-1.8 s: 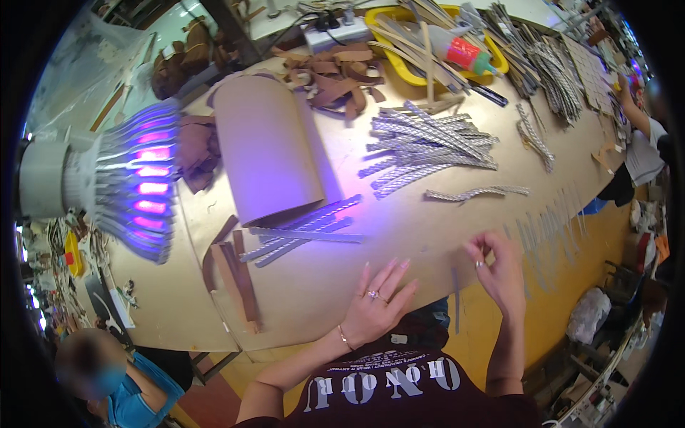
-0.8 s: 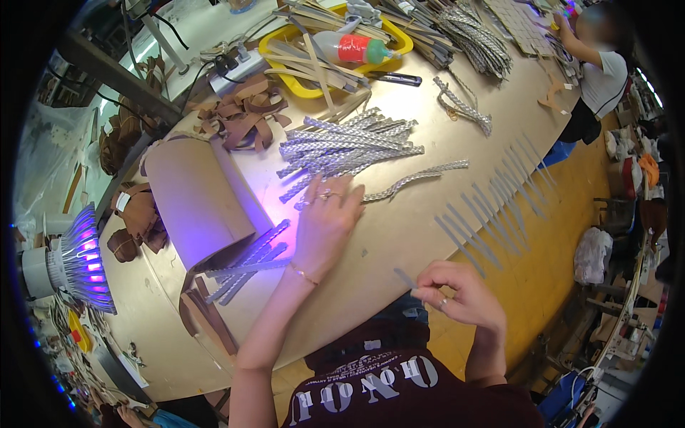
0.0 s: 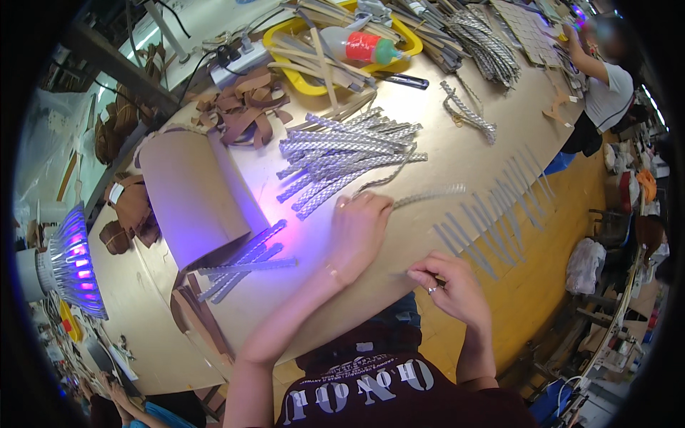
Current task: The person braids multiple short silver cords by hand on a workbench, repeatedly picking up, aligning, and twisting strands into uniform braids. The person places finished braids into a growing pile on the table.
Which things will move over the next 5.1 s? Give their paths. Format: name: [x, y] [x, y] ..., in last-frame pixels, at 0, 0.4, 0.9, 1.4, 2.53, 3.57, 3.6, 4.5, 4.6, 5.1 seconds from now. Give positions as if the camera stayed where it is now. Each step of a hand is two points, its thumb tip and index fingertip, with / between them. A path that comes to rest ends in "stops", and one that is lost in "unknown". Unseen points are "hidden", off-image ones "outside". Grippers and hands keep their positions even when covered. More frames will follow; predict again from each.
silver braided strip: [409, 199] [367, 253] [364, 257] [364, 257] [366, 256] stops
gray backing strip: [432, 278] [334, 283] [360, 264] [360, 262] [364, 260] [372, 263] stops
left hand: [386, 211]/[385, 203] [328, 272]/[324, 268] [327, 284]/[322, 272] [326, 283]/[323, 271] [338, 287]/[323, 267] [363, 296]/[337, 266] [363, 296]/[337, 266] [359, 294]/[346, 276] [360, 294]/[343, 270] [360, 294]/[339, 264]
right hand: [410, 275]/[412, 271] [344, 280]/[351, 274] [341, 263]/[350, 261] [341, 263]/[350, 261] [350, 259]/[361, 258] [367, 259]/[377, 262] stops

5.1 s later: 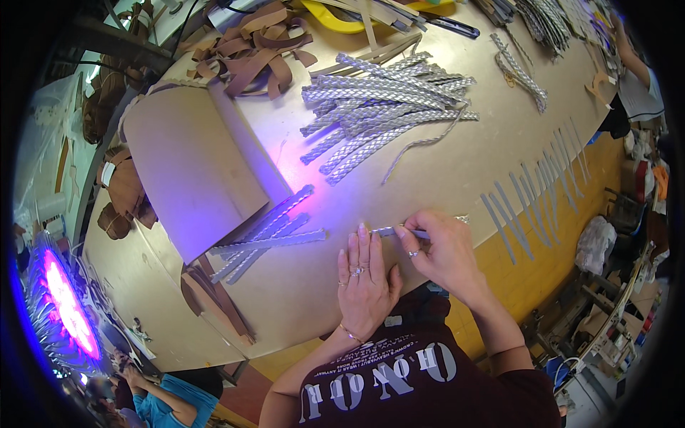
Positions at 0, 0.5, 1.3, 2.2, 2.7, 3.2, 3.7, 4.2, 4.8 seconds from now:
silver braided strip: [407, 229] [406, 226] [408, 226] [371, 236] stops
gray backing strip: [411, 232] [406, 229] [408, 228] [372, 240] stops
left hand: [392, 265]/[371, 232] [390, 257]/[382, 229] [384, 256]/[397, 224] [384, 280]/[371, 246] [395, 273]/[374, 240] [396, 269]/[367, 237] [393, 267]/[369, 237] [396, 265]/[376, 237] [397, 267]/[366, 241]
right hand: [400, 231]/[412, 232] [416, 227]/[429, 228] [423, 225]/[434, 228] [387, 235]/[397, 235] [387, 234]/[397, 235] [393, 234]/[404, 235] [391, 236]/[401, 236] [411, 235]/[425, 237] [411, 239]/[423, 238]

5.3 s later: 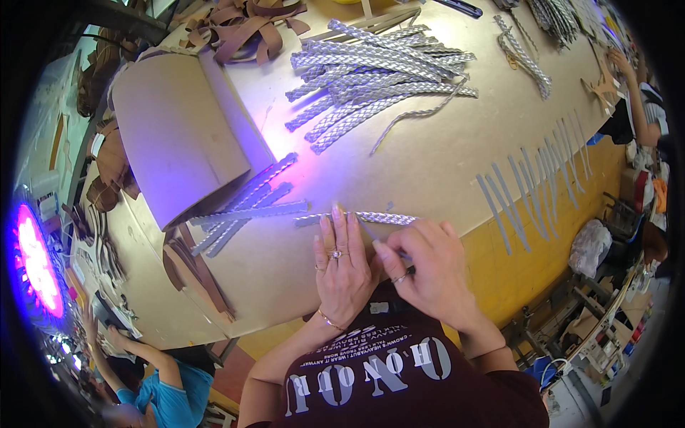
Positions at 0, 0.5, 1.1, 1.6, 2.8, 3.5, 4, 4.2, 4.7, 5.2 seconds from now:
silver braided strip: [362, 216] [360, 215] [360, 215] [361, 216] [360, 215] [363, 210] [355, 203] [355, 211] [343, 219] [352, 201]
gray backing strip: [364, 235] [360, 218] [360, 218] [360, 219] [360, 218] [364, 214] [353, 203] [352, 211] [343, 223] [351, 204]
left hand: [383, 246]/[347, 215] [384, 247]/[348, 214] [383, 249]/[378, 216] [374, 252]/[377, 216] [387, 244]/[411, 213] [391, 250]/[398, 220] [353, 224]/[342, 205] [338, 228]/[330, 211] [324, 247]/[320, 227] [407, 259]/[405, 218]
right hand: [384, 249]/[398, 248] [401, 220]/[413, 222] [401, 219]/[414, 220] [418, 222]/[429, 225] [430, 230]/[431, 207] [416, 236]/[425, 217] [371, 279]/[377, 259] [401, 203]/[405, 179] [393, 203]/[404, 203] [418, 215]/[429, 210]

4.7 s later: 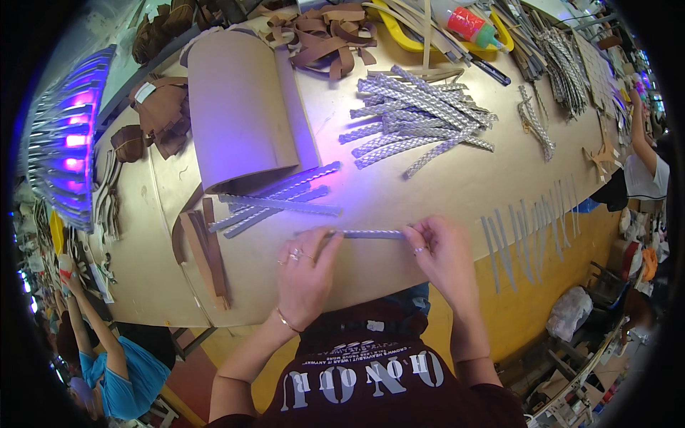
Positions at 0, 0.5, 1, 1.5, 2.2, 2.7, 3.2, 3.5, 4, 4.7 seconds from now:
silver braided strip: [362, 232] [371, 220] stops
gray backing strip: [362, 235] [370, 222] [370, 224] [372, 225] [373, 224] [378, 226] [374, 224] stops
left hand: [337, 256]/[339, 235] [407, 283]/[414, 244] [405, 283]/[415, 245] [407, 281]/[417, 247] [409, 281]/[414, 246] [396, 279]/[389, 249] [391, 277]/[376, 247] [392, 278]/[373, 249] [392, 281]/[372, 223] [392, 281]/[389, 233]
right hand: [408, 227]/[417, 229] [426, 242]/[436, 240] [428, 250]/[437, 244] [425, 249]/[434, 248] [417, 246]/[425, 246] [427, 226]/[427, 237] [381, 231]/[402, 224] [410, 237]/[429, 235] stops

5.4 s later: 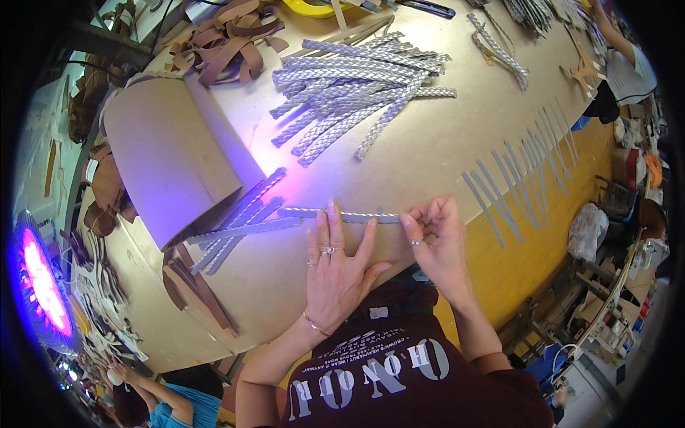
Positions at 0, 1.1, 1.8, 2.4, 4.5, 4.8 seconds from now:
silver braided strip: [342, 214] [345, 215] [347, 218] [331, 187] [253, 250] [244, 246]
gray backing strip: [342, 217] [345, 220] [346, 221] [331, 189] [253, 251] [244, 248]
silver braided strip: hidden hidden hidden hidden [355, 34] [356, 216]
left hand: [386, 266]/[370, 219] [399, 265]/[388, 220] [402, 252]/[389, 211] [394, 178]/[390, 171] [326, 253]/[316, 239] [373, 271]/[366, 247]
right hand: [405, 217]/[425, 215] [411, 219]/[430, 206] [421, 244]/[413, 217] [419, 151]/[415, 130] [356, 44]/[355, 39] [373, 214]/[367, 197]

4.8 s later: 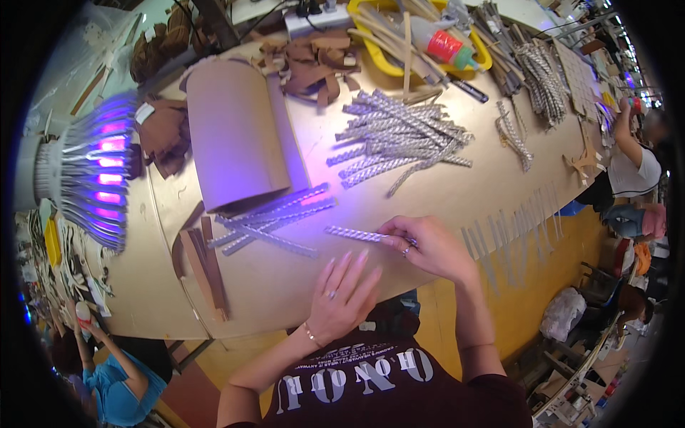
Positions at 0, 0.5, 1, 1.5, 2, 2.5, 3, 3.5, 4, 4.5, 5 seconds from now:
gray backing strip: [474, 260] [472, 258] [470, 259] [432, 284] [397, 274] [378, 269] [387, 243] stops
left hand: [369, 292]/[372, 268] [380, 280]/[368, 238] [374, 278]/[359, 238] [394, 292]/[394, 272] [365, 269]/[364, 264] [358, 268]/[356, 264] [334, 250]/[331, 234] [334, 252]/[331, 235] [337, 255]/[334, 236] [338, 260]/[334, 236] [335, 262]/[333, 237]
right hand: [386, 242]/[384, 227] [473, 249]/[482, 244] [469, 258]/[477, 261] [449, 291]/[457, 293] [408, 281]/[420, 278] [370, 271]/[379, 254] [351, 234]/[357, 232] [351, 234]/[357, 235] [348, 234]/[356, 235] [370, 236]/[379, 238] [369, 237]/[378, 238]

